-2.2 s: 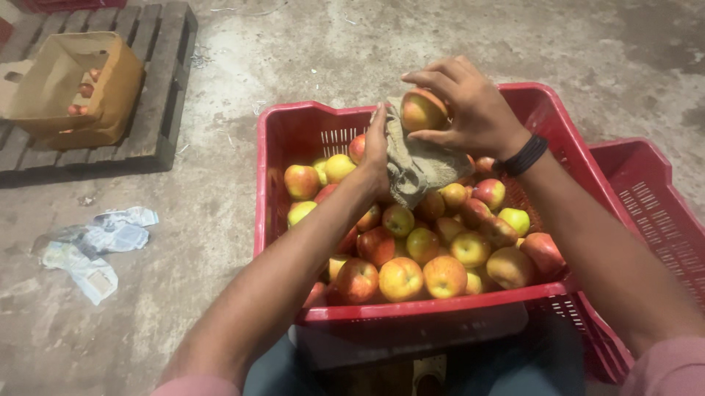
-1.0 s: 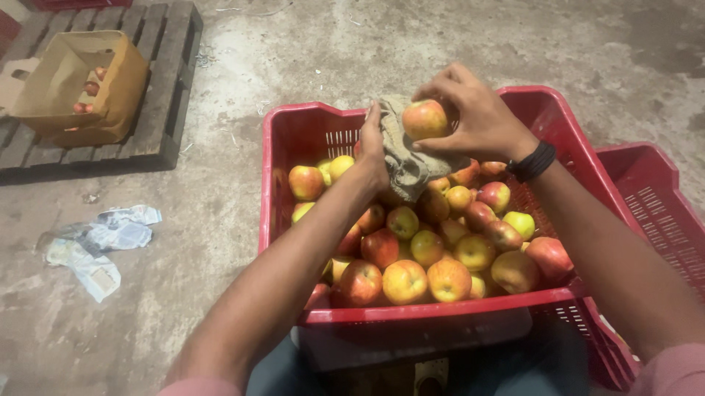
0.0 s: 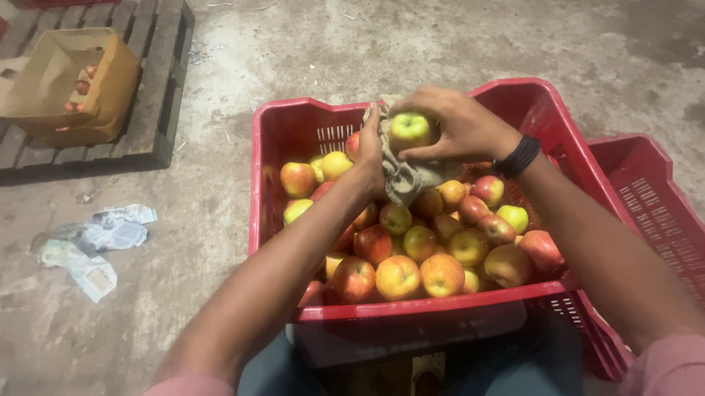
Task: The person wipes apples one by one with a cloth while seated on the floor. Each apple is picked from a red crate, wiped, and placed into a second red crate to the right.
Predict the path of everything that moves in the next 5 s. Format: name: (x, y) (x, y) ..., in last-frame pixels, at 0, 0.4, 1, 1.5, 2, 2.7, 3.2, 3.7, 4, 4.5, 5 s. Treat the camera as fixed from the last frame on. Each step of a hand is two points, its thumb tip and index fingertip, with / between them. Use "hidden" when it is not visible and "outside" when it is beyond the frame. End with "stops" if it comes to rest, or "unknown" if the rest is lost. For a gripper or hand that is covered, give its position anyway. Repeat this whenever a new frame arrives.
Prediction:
beige cloth: (404, 172) (407, 172) (401, 160) (396, 149) (394, 155) (402, 167) (409, 173) (410, 171) (411, 153) (414, 139) (379, 99)
red-yellow apple: (411, 132) (404, 133) (404, 119) (406, 103) (403, 109) (402, 128) (410, 140) (417, 140) (443, 114) hidden hidden
left hand: (374, 103)/(419, 113) (370, 104)/(415, 113) (363, 94)/(410, 98) (357, 87)/(407, 92) (360, 90)/(408, 93) (366, 92)/(415, 100) (375, 94)/(423, 111) (376, 98)/(424, 113) (383, 100)/(433, 109) (379, 93)/(426, 98) (321, 72)/(362, 58)
right hand: (405, 153)/(393, 110) (406, 148)/(391, 113) (409, 140)/(392, 91) (407, 134)/(397, 86) (406, 142)/(395, 86) (408, 152)/(392, 100) (407, 148)/(395, 119) (416, 149)/(397, 114) (440, 137)/(431, 90) (605, 123)/(633, 113) (433, 166)/(416, 150)

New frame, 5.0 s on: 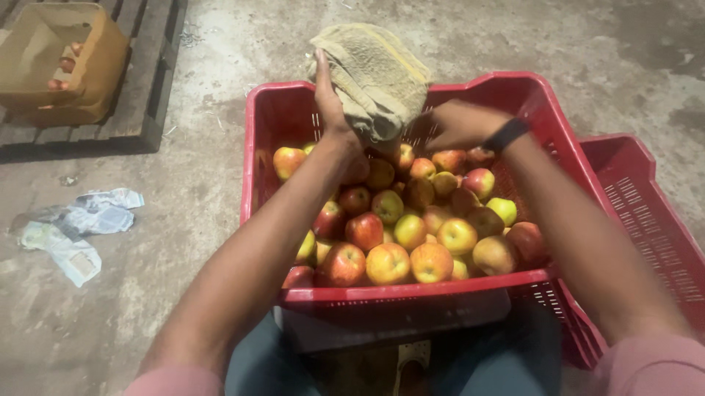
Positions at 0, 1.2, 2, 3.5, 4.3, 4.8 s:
beige cloth: (372, 80) (368, 112) (378, 124) (378, 124) (388, 131) (392, 134)
red and yellow-green apple: hidden (381, 107) (390, 86) (397, 123) (402, 96) (399, 98)
left hand: (314, 49)/(356, 37) (355, 81)/(391, 88) (361, 78)/(403, 85) (370, 89)/(406, 105) (370, 90)/(405, 96) (368, 92)/(403, 100)
right hand: (425, 151)/(409, 135) (387, 133)/(365, 83) (387, 109)/(388, 59) (396, 135)/(380, 99) (404, 109)/(395, 71) (397, 90)/(398, 67)

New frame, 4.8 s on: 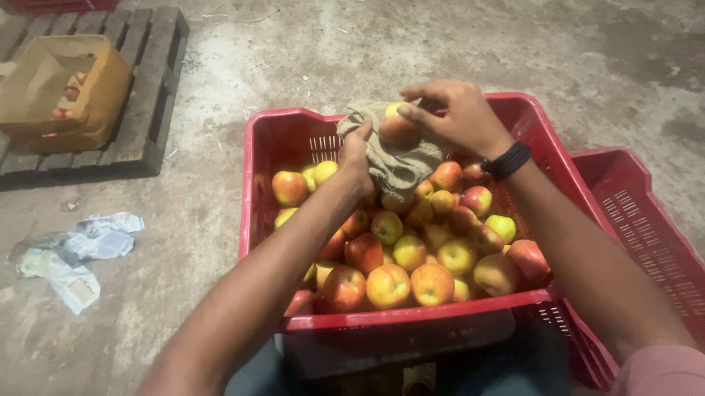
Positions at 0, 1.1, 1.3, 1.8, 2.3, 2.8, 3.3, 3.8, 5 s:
beige cloth: (394, 157) (390, 167) (404, 170) (393, 154) (384, 156) (392, 163) (393, 164) (391, 176) (392, 158)
red and yellow-green apple: (401, 125) (397, 146) (402, 131) (408, 113) (396, 119) (397, 123) (398, 133) (394, 147) (401, 120)
right hand: (399, 119)/(399, 97) (407, 152)/(390, 131) (405, 145)/(398, 111) (405, 143)/(400, 95) (396, 149)/(383, 100) (398, 145)/(385, 96) (396, 149)/(384, 97) (400, 169)/(376, 122) (397, 141)/(399, 95)

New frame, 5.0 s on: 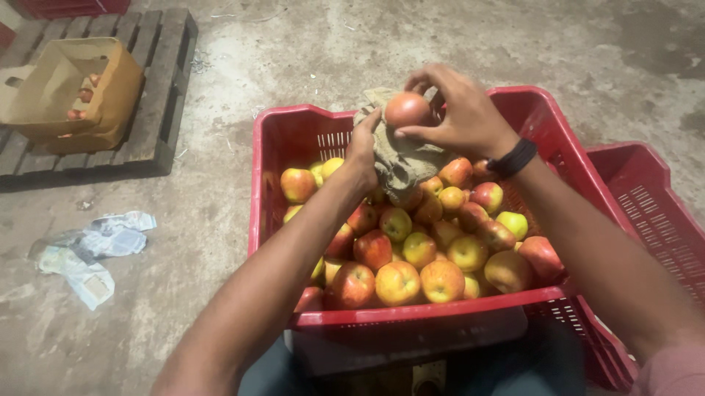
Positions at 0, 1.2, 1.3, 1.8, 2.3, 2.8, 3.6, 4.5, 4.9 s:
beige cloth: (399, 154) (394, 162) (394, 157) (404, 165) (408, 166) (399, 160) (403, 164) (393, 156) (394, 163)
red and yellow-green apple: (408, 114) (395, 133) (399, 117) (411, 123) (412, 118) (404, 125) (409, 117) (415, 132) (407, 133)
right hand: (404, 136)/(406, 89) (395, 154)/(386, 111) (395, 145)/(393, 100) (408, 157)/(399, 122) (403, 151)/(387, 96) (412, 147)/(399, 95) (402, 143)/(398, 93) (407, 150)/(393, 109) (406, 156)/(389, 108)

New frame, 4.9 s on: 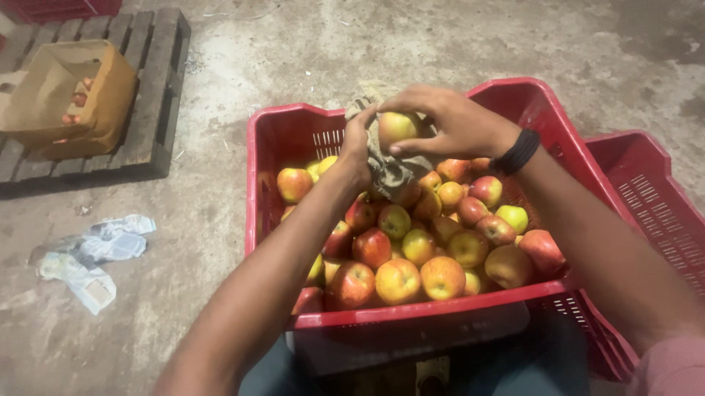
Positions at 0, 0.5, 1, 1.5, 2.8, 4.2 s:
red and yellow-green apple: (399, 131) (396, 139) (392, 132) (392, 147) (396, 112) (399, 120)
left hand: (374, 108)/(402, 120) (377, 111)/(405, 118) (372, 104)/(405, 109) (373, 105)/(408, 117) (377, 106)/(408, 108) (383, 101)/(415, 101)
right hand: (399, 155)/(380, 107) (399, 157)/(377, 114) (401, 155)/(381, 111) (398, 168)/(377, 121) (398, 139)/(381, 93) (403, 144)/(396, 91)

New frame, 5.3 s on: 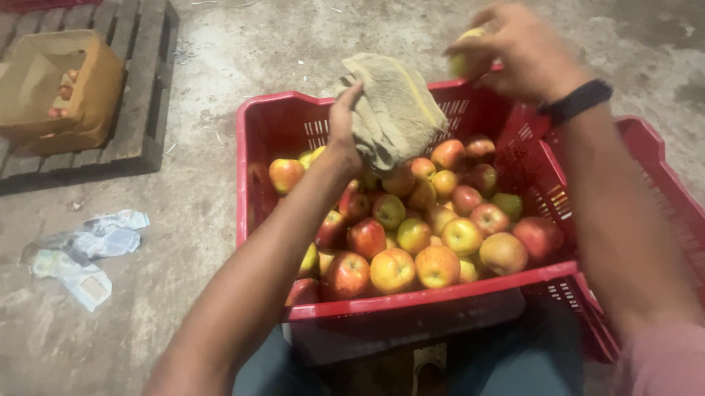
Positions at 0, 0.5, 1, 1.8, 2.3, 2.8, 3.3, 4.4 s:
beige cloth: (392, 110) (389, 109) (343, 81) (380, 115) (384, 143) (389, 151) (389, 154) (386, 157)
red-orange and yellow apple: hidden hidden (382, 148) (430, 78) (380, 107) (390, 119) (389, 120) (384, 125)
left hand: (360, 85)/(391, 88) (357, 82)/(386, 77) (301, 62)/(336, 51) (353, 84)/(384, 83) (347, 91)/(396, 96) (348, 97)/(386, 103) (348, 94)/(398, 100) (340, 97)/(381, 95)
right hand: (480, 79)/(454, 53) (627, 120)/(676, 109) (409, 130)/(406, 107) (426, 74)/(435, 54) (393, 122)/(381, 80) (402, 135)/(385, 97) (391, 90)/(393, 87) (387, 100)/(394, 111)

